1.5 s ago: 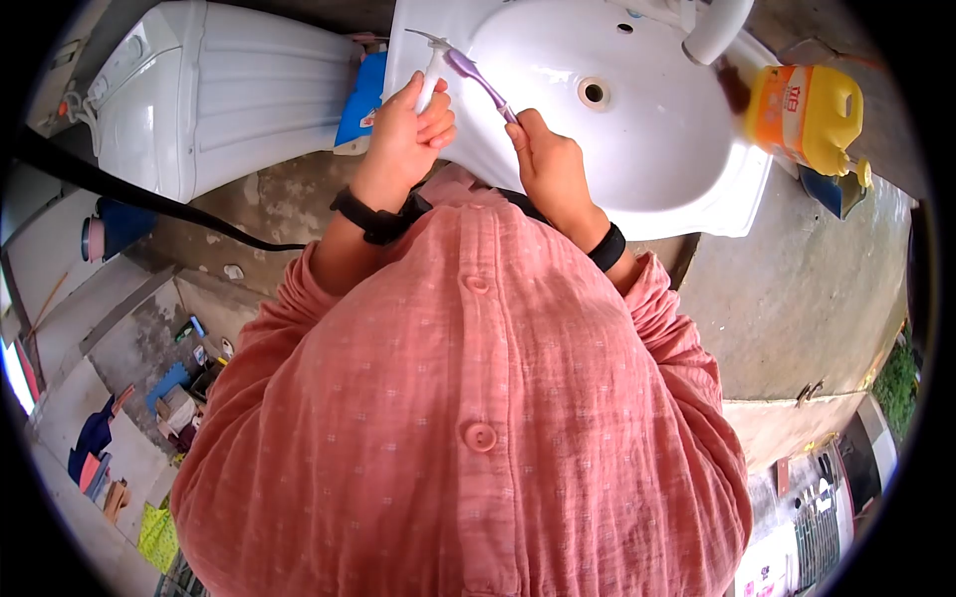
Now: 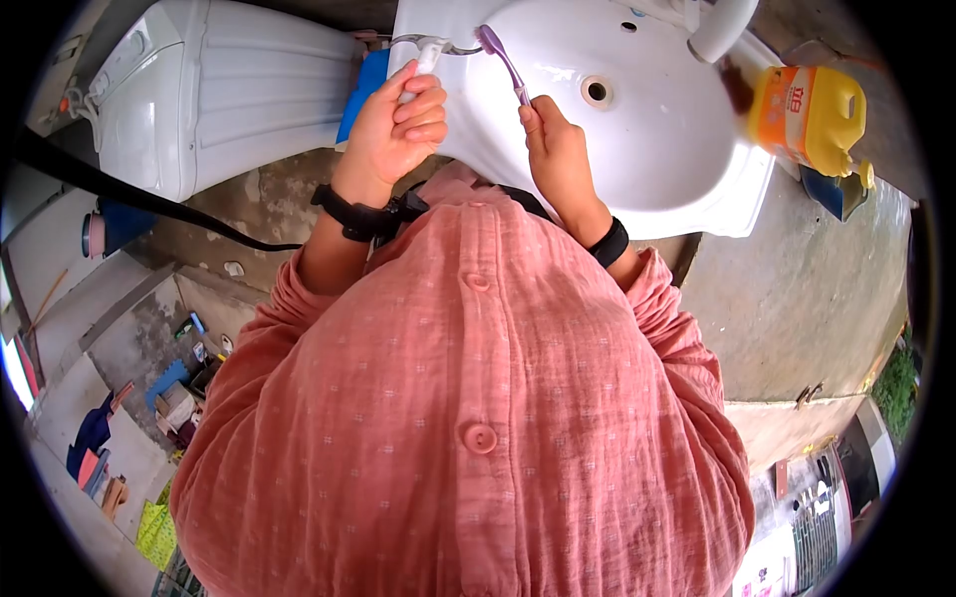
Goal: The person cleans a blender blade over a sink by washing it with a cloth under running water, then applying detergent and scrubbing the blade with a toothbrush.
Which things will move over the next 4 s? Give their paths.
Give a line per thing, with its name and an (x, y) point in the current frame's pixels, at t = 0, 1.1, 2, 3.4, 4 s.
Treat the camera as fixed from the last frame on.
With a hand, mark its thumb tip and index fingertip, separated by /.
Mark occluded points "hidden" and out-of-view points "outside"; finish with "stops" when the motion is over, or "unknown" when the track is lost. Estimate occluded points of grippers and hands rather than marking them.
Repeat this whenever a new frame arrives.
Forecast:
blender blade with white shaft: (426, 60) (437, 99) (441, 107) (450, 100) (446, 84)
purple toothbrush: (514, 78) (478, 112) (492, 125) (516, 112) (544, 92)
left hand: (416, 63)/(411, 89) (437, 91)/(424, 87) (438, 107)/(429, 102) (468, 101)/(455, 96) (476, 90)/(470, 78)
right hand: (523, 112)/(529, 122) (493, 136)/(504, 140) (505, 146)/(517, 144) (534, 146)/(543, 156) (578, 130)/(565, 160)

